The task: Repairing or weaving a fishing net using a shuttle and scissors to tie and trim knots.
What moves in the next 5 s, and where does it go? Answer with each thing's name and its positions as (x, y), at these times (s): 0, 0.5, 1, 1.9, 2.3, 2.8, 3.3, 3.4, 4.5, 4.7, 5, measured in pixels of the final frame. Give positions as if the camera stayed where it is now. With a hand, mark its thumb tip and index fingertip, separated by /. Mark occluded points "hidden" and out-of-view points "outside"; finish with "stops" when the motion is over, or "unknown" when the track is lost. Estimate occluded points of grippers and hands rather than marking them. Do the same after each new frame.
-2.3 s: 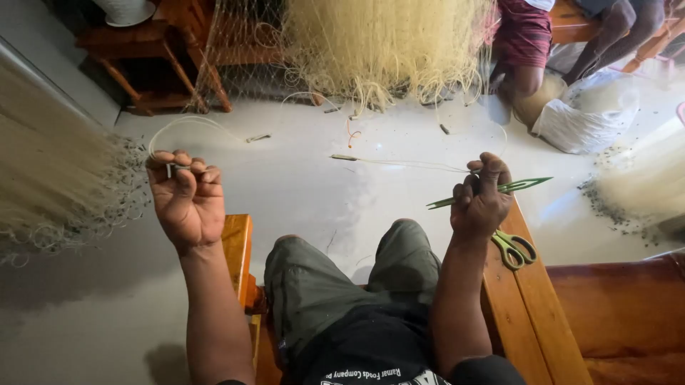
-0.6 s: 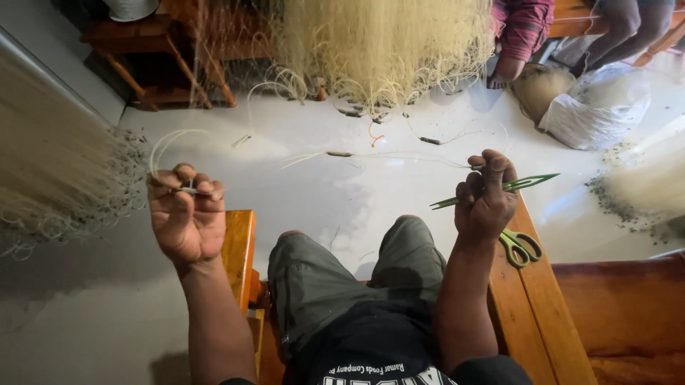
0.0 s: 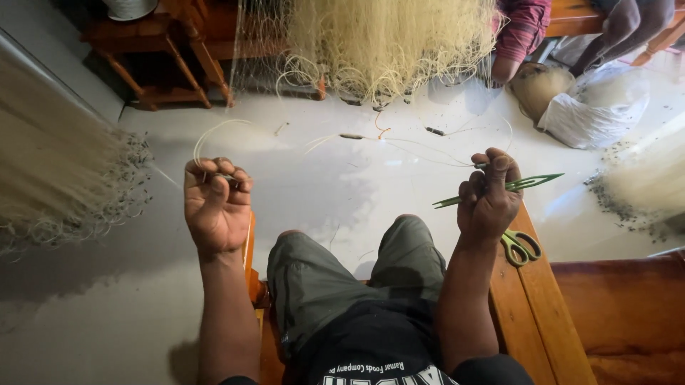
green netting shuttle: (501, 189) (505, 192) (504, 193) (422, 174) (428, 184) (441, 172) (525, 247) (520, 251) (518, 225) (495, 202) (475, 194)
green-handled scissors: (514, 243) (514, 243) (514, 243) (514, 243) (514, 243) (514, 243) (503, 232) (501, 232) (495, 211) (462, 183) (437, 177)
pale yellow fishing net with weighted line: (385, 48) (396, 50) (385, 55) (373, 51) (375, 44) (390, 41) (382, 58) (387, 60) (377, 65) (383, 55) (388, 46)
left hand: (221, 180)/(209, 167) (177, 166)/(166, 159) (196, 175)/(186, 170) (337, 186)/(329, 147) (323, 153)/(325, 150) (315, 152)/(313, 151) (207, 156)/(211, 158) (197, 160)/(203, 161) (314, 160)/(312, 150) (302, 156)/(305, 156) (259, 150)/(275, 159)
right hand: (505, 159)/(493, 152) (506, 162)/(494, 156) (507, 162)/(495, 158) (423, 142)/(410, 131) (427, 154)/(421, 152) (417, 152)/(411, 150) (510, 254)/(513, 262) (508, 264)/(515, 241) (500, 236)/(503, 223) (475, 220)/(468, 184) (444, 205)/(431, 168)

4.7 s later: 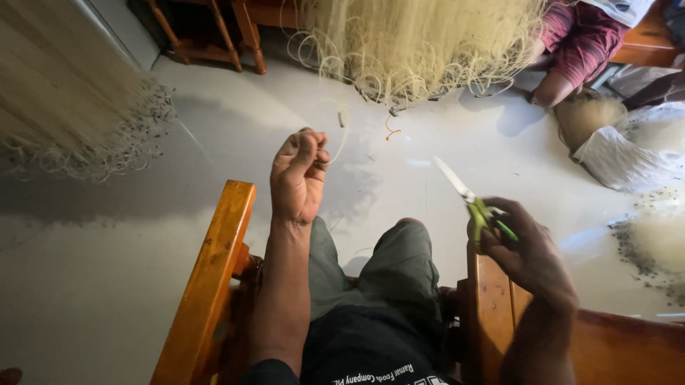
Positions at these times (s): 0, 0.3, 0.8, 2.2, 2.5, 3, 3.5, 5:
green netting shuttle: (505, 230) (485, 218) (466, 219) (445, 232) (452, 228) (479, 209) (478, 207) (424, 219)
green-handled scissors: (473, 203) (443, 192) (428, 199) (415, 202) (422, 199) (450, 178) (450, 178) (386, 199)
pale yellow fishing net with weighted line: (417, 48) (423, 39) (437, 46) (434, 79) (438, 76) (442, 63) (436, 54) (416, 72)
left hand: (310, 141)/(313, 141) (264, 126)/(279, 139) (298, 123)/(282, 142) (353, 179)/(340, 188) (360, 175)/(344, 185) (336, 120)/(351, 146) (292, 133)/(291, 120) (328, 177)/(310, 180)
right hand: (479, 244)/(480, 205) (449, 222)/(444, 180) (439, 230)/(428, 189) (435, 236)/(420, 187) (442, 234)/(428, 185) (449, 203)/(452, 163) (448, 202)/(452, 164) (412, 224)/(390, 180)

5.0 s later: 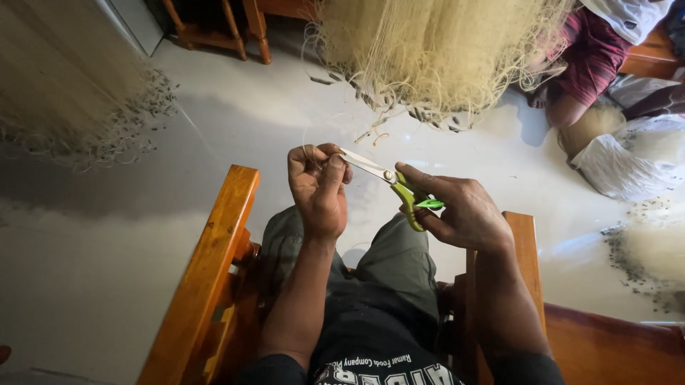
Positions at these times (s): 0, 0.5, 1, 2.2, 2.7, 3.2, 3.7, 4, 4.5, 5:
green netting shuttle: (430, 204) (435, 199) (447, 178) (430, 170) (433, 178) (431, 194) (421, 194) (421, 195) (445, 182) (394, 150)
green-handled scissors: (396, 182) (400, 173) (413, 152) (418, 144) (420, 153) (411, 171) (398, 169) (399, 170) (430, 166) (403, 118)
pale yellow fishing net with weighted line: (433, 56) (438, 49) (444, 40) (440, 57) (436, 56) (442, 45) (446, 39) (445, 39) (447, 46) (445, 49)
left hand: (339, 158)/(321, 159) (341, 149)/(322, 152) (339, 137)/(336, 138) (349, 165)/(355, 164) (350, 170)/(349, 168) (350, 160)/(337, 156) (361, 158)/(343, 156) (361, 160)/(344, 158) (338, 165)/(320, 157) (292, 171)/(286, 154)
right hand: (418, 209)/(399, 165) (424, 206)/(405, 156) (418, 176)/(414, 138) (376, 163)/(403, 137) (381, 172)/(405, 146) (399, 184)/(411, 152) (392, 181)/(401, 150) (394, 181)/(402, 150) (405, 172)/(428, 145) (382, 126)/(380, 121)

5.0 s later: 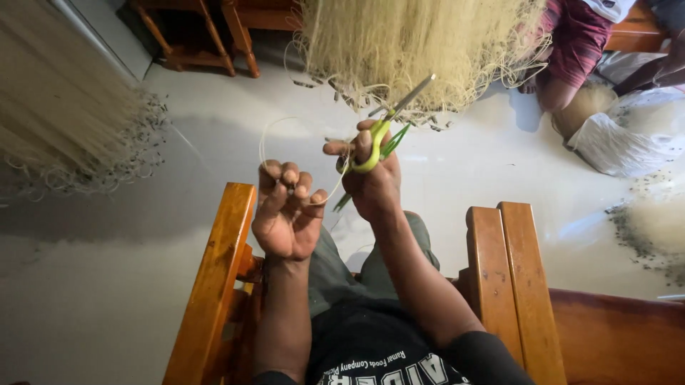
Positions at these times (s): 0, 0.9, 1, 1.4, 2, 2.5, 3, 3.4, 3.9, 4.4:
green netting shuttle: (380, 157) (468, 191) (475, 192) (499, 190) (495, 189) (471, 228) (446, 235) (449, 234) (448, 233) (448, 227)
green-handled scissors: (385, 125) (479, 176) (488, 177) (512, 174) (507, 174) (449, 208) (412, 224) (413, 222) (412, 220) (426, 213)
pale yellow fishing net with weighted line: (417, 56) (411, 50) (414, 49) (424, 39) (437, 43) (425, 56) (416, 61) (414, 60) (413, 55) (425, 54)
left hand: (281, 188)/(273, 173) (350, 151)/(368, 130) (349, 150)/(376, 137) (407, 168)/(455, 152) (399, 163)/(406, 161) (370, 170)/(370, 171) (362, 178)/(363, 179) (364, 179)/(363, 182) (366, 176)/(364, 181) (359, 161)/(354, 155)
right hand: (365, 135)/(363, 130) (415, 176)/(447, 163) (420, 175)/(456, 163) (443, 171)/(477, 161) (439, 176)/(469, 165) (436, 249)/(424, 211) (418, 258)/(394, 233) (419, 257)/(395, 233) (420, 254)/(398, 229) (417, 244)/(405, 210)

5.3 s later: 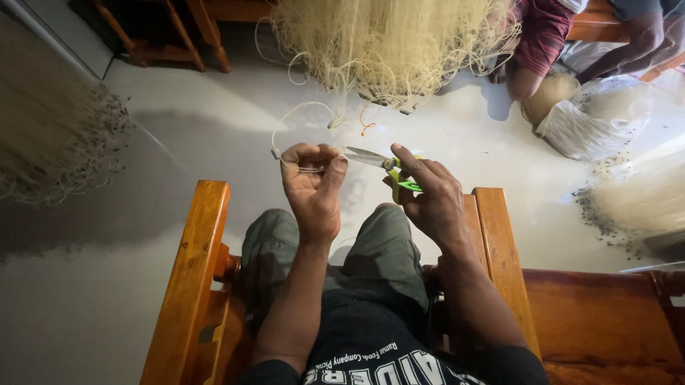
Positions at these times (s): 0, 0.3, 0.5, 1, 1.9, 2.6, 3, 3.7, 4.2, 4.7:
green netting shuttle: (410, 186) (414, 193) (409, 216) (409, 225) (410, 220) (407, 217) (457, 198) (526, 262) (485, 186) (503, 173)
green-handled scissors: (390, 166) (387, 177) (379, 204) (371, 211) (374, 209) (374, 203) (440, 190) (484, 242) (489, 245) (489, 245)
pale yellow fishing net with weighted line: (390, 49) (385, 50) (379, 51) (375, 47) (382, 47) (391, 50) (369, 49) (337, 41) (353, 39) (400, 36)
left hand: (341, 160)/(313, 154) (327, 152)/(313, 137) (322, 156)/(314, 141) (329, 158)/(324, 144) (332, 159)/(327, 145) (323, 160)/(320, 149) (325, 148)/(317, 129) (324, 164)/(320, 152) (427, 222)/(422, 177) (426, 184)/(421, 165)
right hand: (388, 177)/(394, 147) (374, 203)/(376, 165) (375, 238)/(362, 207) (376, 244)/(360, 227) (379, 242)/(360, 224) (372, 237)/(359, 209) (455, 212)/(442, 178) (498, 249)/(491, 244) (476, 193)/(467, 185) (544, 178)/(531, 157)

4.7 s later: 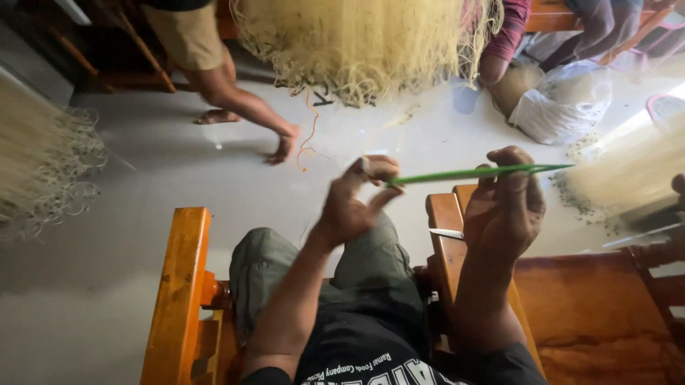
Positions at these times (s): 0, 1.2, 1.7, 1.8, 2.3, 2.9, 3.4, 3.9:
green netting shuttle: (478, 173) (491, 186) (421, 199) (425, 195) (399, 185) (386, 155) (371, 153) (357, 155)
pale yellow fishing net with weighted line: (362, 47) (365, 49) (322, 58) (324, 60) (323, 53) (351, 38) (359, 34) (338, 39)
left hand: (404, 191)/(397, 173) (382, 192)/(369, 189) (373, 204)/(356, 196) (360, 196)/(342, 185) (327, 165)/(319, 134) (327, 106)/(331, 96) (281, 109)/(286, 98) (286, 132)/(279, 127)
right hand: (518, 175)/(503, 155) (459, 184)/(461, 170) (382, 200)/(383, 195) (384, 195)/(384, 192) (371, 182)/(370, 182) (372, 136)/(370, 133) (355, 128)/(354, 124) (331, 130)/(330, 130)

